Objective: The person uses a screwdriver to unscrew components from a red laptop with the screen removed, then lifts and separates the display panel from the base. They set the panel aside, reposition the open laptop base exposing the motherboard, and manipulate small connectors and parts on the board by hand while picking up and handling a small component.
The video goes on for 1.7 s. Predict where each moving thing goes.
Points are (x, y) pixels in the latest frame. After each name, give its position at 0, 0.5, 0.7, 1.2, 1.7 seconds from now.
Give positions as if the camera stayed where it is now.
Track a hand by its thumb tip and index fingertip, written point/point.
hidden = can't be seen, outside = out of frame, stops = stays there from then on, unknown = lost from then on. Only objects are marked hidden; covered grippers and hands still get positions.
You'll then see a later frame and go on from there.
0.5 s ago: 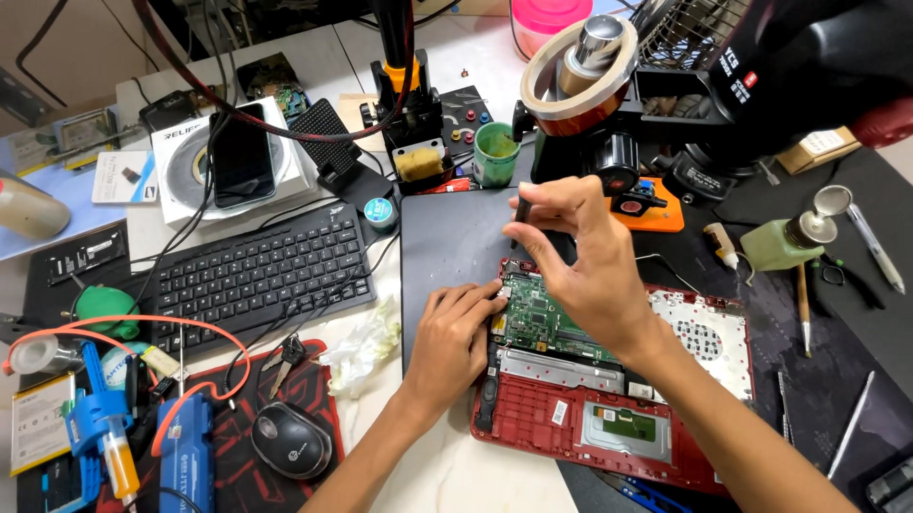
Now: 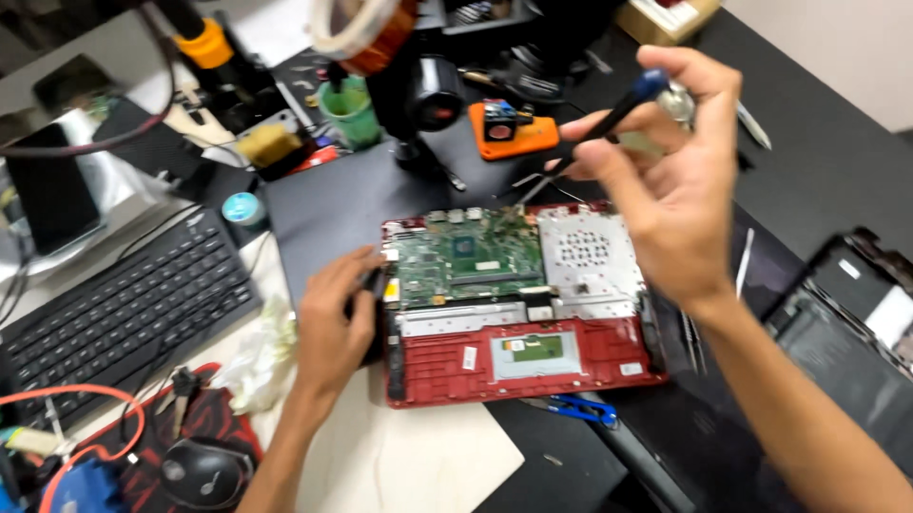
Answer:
black screwdriver with blue cap: (593, 135) (763, 173) (766, 181) (760, 181) (823, 182)
small metal laptop component: (582, 289) (582, 289) (582, 289) (604, 283) (630, 274)
left hand: (360, 291)/(377, 261) (566, 268)/(567, 254) (568, 253)/(580, 247) (578, 271)/(577, 264) (628, 272)/(633, 257)
right hand: (585, 144)/(640, 66) (771, 169)/(800, 127) (772, 180)/(793, 144) (771, 177)/(793, 141) (836, 175)/(852, 133)

